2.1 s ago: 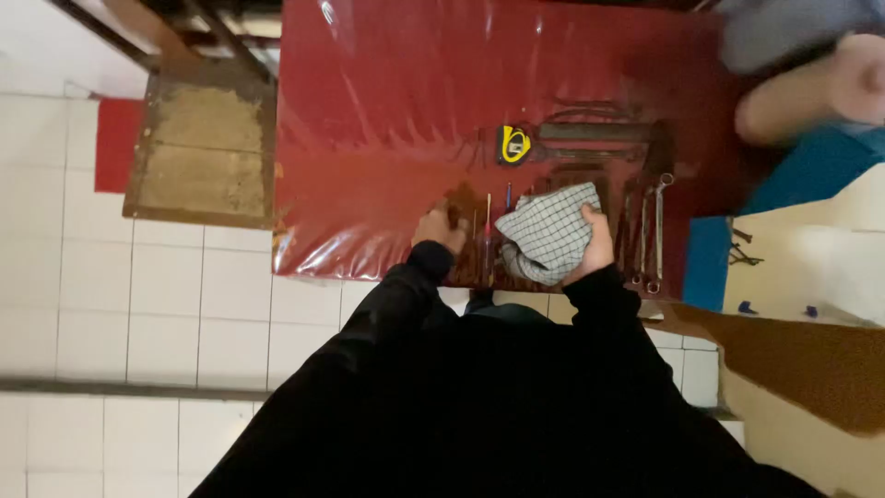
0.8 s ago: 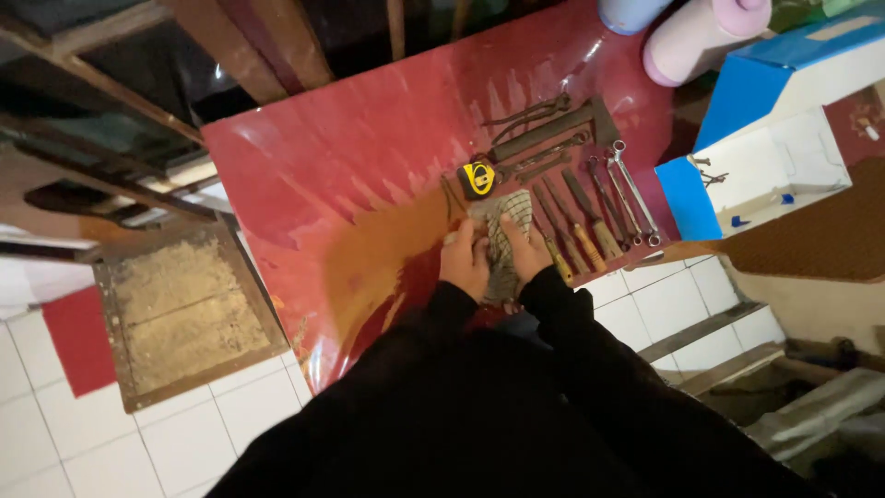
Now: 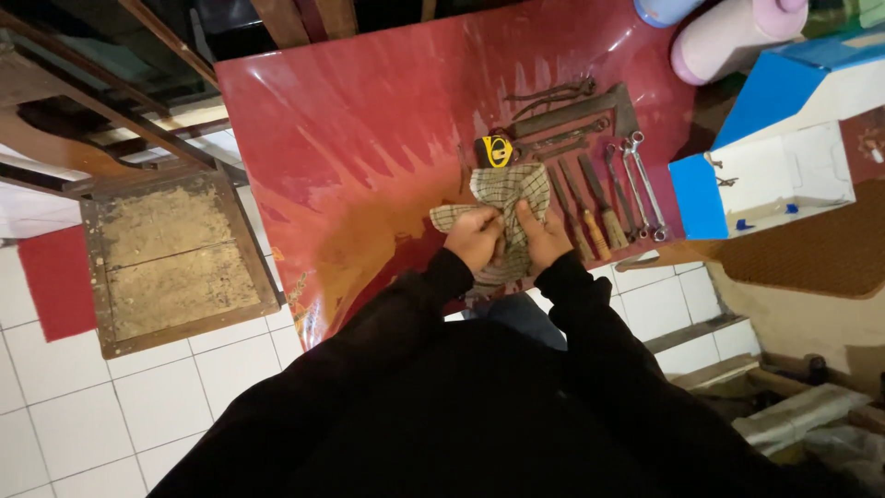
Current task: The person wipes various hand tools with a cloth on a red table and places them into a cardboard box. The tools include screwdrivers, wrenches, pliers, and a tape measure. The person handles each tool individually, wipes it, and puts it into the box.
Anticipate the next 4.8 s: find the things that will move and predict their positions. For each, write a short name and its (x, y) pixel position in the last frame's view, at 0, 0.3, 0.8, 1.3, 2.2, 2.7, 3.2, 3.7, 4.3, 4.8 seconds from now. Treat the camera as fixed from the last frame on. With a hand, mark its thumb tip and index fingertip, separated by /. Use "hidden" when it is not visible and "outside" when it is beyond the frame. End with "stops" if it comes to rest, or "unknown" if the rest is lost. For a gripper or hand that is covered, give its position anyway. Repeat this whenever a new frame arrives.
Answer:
checkered cloth: (506, 208) (518, 212) (511, 215) (504, 223) (564, 312) (618, 347) (702, 300) (765, 229) (720, 218) (657, 236)
single dark hex key: hidden hidden hidden hidden hidden (600, 291) (685, 255) (724, 178) stops
left hand: (503, 219)/(504, 233) (513, 221)/(514, 240) (500, 214)/(501, 239) (467, 216)/(469, 242) (563, 272)/(555, 277) (628, 313)/(620, 299) (734, 281)/(731, 281) (813, 209)/(800, 212) (729, 216)/(719, 217) (614, 234)/(613, 233)
right hand: (523, 204)/(512, 200) (545, 199)/(524, 198) (516, 213)/(511, 211) (527, 199)/(519, 199) (562, 314)/(556, 307) (642, 330)/(631, 325) (748, 274)/(728, 276) (787, 207)/(763, 215) (730, 197)/(707, 198) (664, 206)/(631, 212)

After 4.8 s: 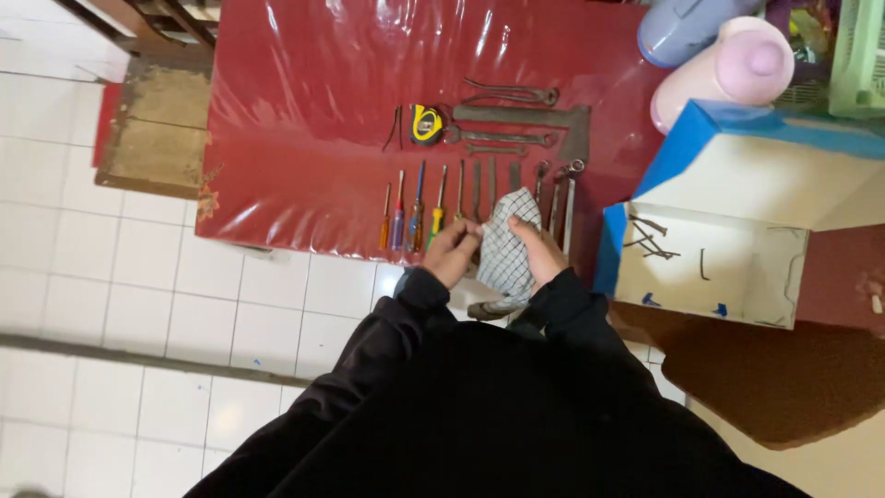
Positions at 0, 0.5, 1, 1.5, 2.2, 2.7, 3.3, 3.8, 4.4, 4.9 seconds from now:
checkered cloth: (506, 249) (419, 186) (423, 177) (425, 189) (451, 162) (489, 199) (494, 187) (491, 160) (490, 139) (592, 133)
pair of dark hex keys: (394, 127) (394, 127) (423, 134) (415, 144) hidden hidden (507, 185) (494, 157) (506, 155) (596, 150)
left hand: (477, 233)/(481, 234) (402, 124)/(383, 107) (403, 137)/(396, 129) (401, 144)/(389, 135) (432, 186)/(430, 172) (461, 203)/(458, 209) (472, 178)/(473, 186) (456, 150)/(454, 160) (478, 160)/(478, 180) (569, 169)/(557, 178)
right hand: (517, 218)/(499, 217) (454, 148)/(448, 157) (447, 151)/(441, 157) (447, 164)/(444, 176) (446, 174)/(444, 174) (495, 205)/(490, 210) (500, 199)/(492, 191) (493, 169)/(486, 179) (494, 153)/(483, 165) (597, 149)/(588, 139)

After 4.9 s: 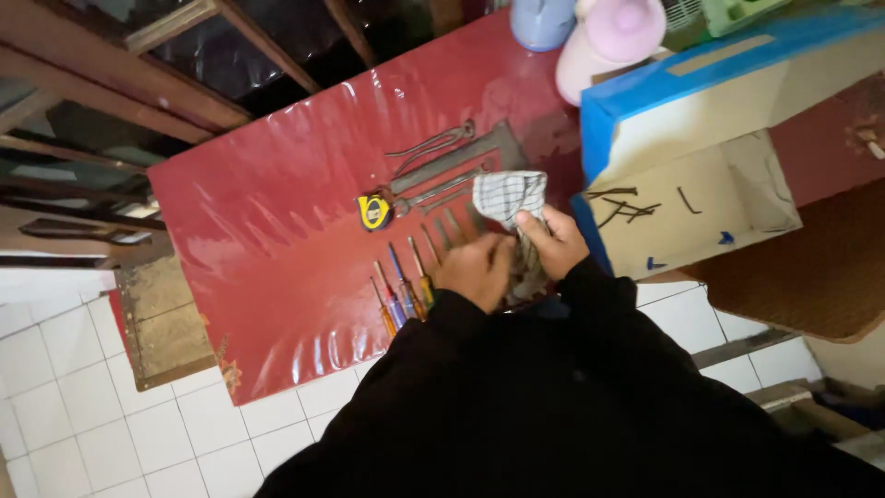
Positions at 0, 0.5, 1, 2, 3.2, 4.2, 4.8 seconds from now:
checkered cloth: (509, 202) (590, 214) (600, 212) (618, 261) (507, 260) (373, 234) (384, 264)
pair of dark hex keys: (523, 198) hidden hidden (633, 185) (624, 192) stops
yellow and black tape measure: (375, 210) (375, 210) (375, 210) (375, 210) (375, 210) (403, 235) (376, 258)
left hand: (508, 236)/(503, 244) (598, 196)/(594, 190) (578, 180)/(581, 180) (663, 190)/(661, 173) (435, 251)/(427, 248) (378, 236)/(388, 218) (315, 248)/(352, 247)
right hand: (521, 215)/(509, 207) (591, 230)/(583, 223) (602, 218)/(587, 218) (639, 227)/(626, 234) (515, 214)/(496, 228) (392, 216)/(366, 206) (383, 211)/(356, 223)

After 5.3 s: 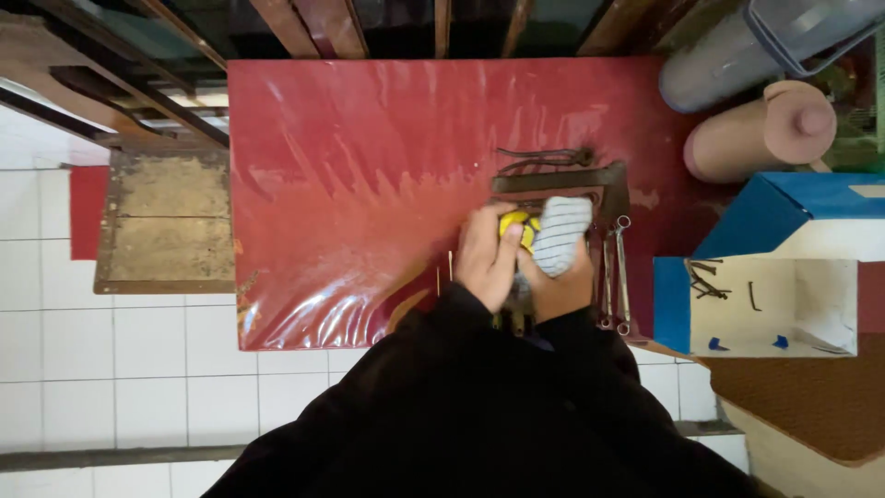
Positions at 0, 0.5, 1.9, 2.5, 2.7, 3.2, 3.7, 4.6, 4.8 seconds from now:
checkered cloth: (557, 238) (631, 242) (717, 198) (623, 223) (645, 211) (649, 215) (646, 231) (620, 241) (597, 261)
yellow and black tape measure: (517, 230) (556, 230) (610, 269) (589, 244) (586, 261) (600, 251) (605, 250) (566, 261) (558, 262)
left hand: (507, 220)/(503, 217) (535, 203)/(554, 217) (644, 273)/(633, 270) (606, 244)/(598, 261) (603, 253)/(595, 265) (620, 246)/(609, 262) (618, 241)/(606, 266) (563, 227)/(568, 226) (543, 212)/(551, 222)
right hand: (520, 249)/(544, 220) (602, 265)/(617, 238) (708, 193)/(734, 171) (623, 218)/(621, 209) (659, 188)/(658, 187) (651, 193)/(652, 185) (657, 206)/(650, 202) (626, 250)/(620, 230) (572, 314)/(603, 239)

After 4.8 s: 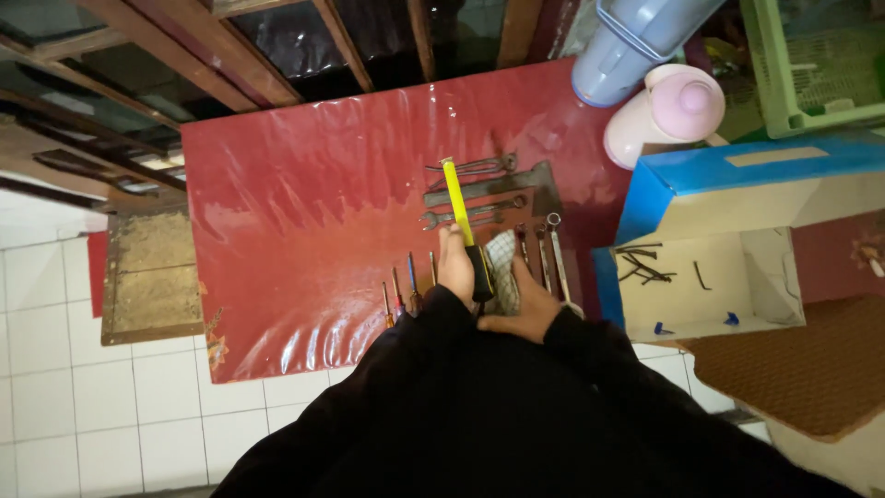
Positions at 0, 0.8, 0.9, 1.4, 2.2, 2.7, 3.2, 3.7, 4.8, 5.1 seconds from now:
checkered cloth: (503, 270) (516, 279) (517, 279) (551, 237) (519, 267) (485, 227) (460, 235) (567, 264) (609, 301) (624, 291)
yellow and black tape measure: (478, 274) (486, 258) (488, 261) (499, 269) (484, 258) (476, 269) (516, 261) (558, 253) (647, 252) (695, 243)
left hand: (455, 228)/(468, 237) (498, 255)/(497, 244) (500, 258)/(498, 246) (514, 269)/(511, 256) (483, 255)/(470, 225) (470, 232)/(485, 225) (454, 216)/(484, 211) (543, 257)/(554, 236) (625, 312)/(616, 308) (621, 320)/(612, 317)
right hand: (483, 324)/(509, 248) (514, 245)/(507, 248) (516, 242)/(509, 239) (579, 195)/(565, 198) (548, 216)/(512, 222) (498, 250)/(491, 229) (471, 292)/(453, 255) (598, 242)/(581, 235) (655, 255)/(650, 251) (699, 243)/(684, 246)

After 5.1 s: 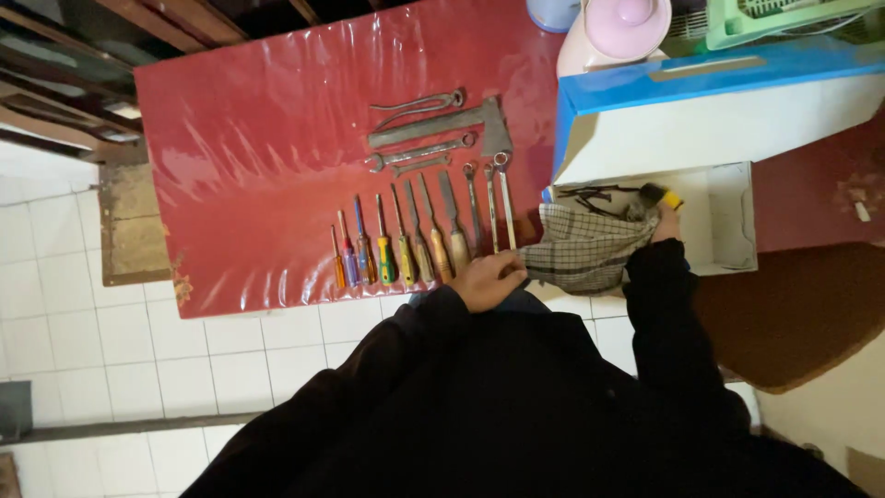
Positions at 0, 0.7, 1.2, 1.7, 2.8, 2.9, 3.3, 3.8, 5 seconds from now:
checkered cloth: (584, 249) (442, 232) (397, 275) (388, 261) (383, 205) (375, 205) (378, 244) (392, 285) (422, 368)
yellow and black tape measure: (660, 199) (642, 204) stops
small orange screwdriver: (339, 264) (339, 264) (339, 264) (339, 264) (339, 264) (339, 264) (339, 264) (342, 248) (424, 380)
left hand: (525, 273)/(524, 270) (448, 278)/(461, 265) (341, 232)/(348, 233) (356, 223)/(363, 221) (315, 255)/(306, 255) (320, 256)/(307, 251) (321, 265)/(309, 249) (328, 266)/(314, 252) (391, 389)/(407, 418)
right hand: (664, 198)/(651, 202) (466, 190)/(426, 194) (429, 233)/(415, 224) (425, 219)/(414, 210) (400, 154)/(378, 160) (391, 154)/(370, 162) (407, 192)/(385, 193) (427, 246)/(412, 235) (459, 356)/(426, 339)

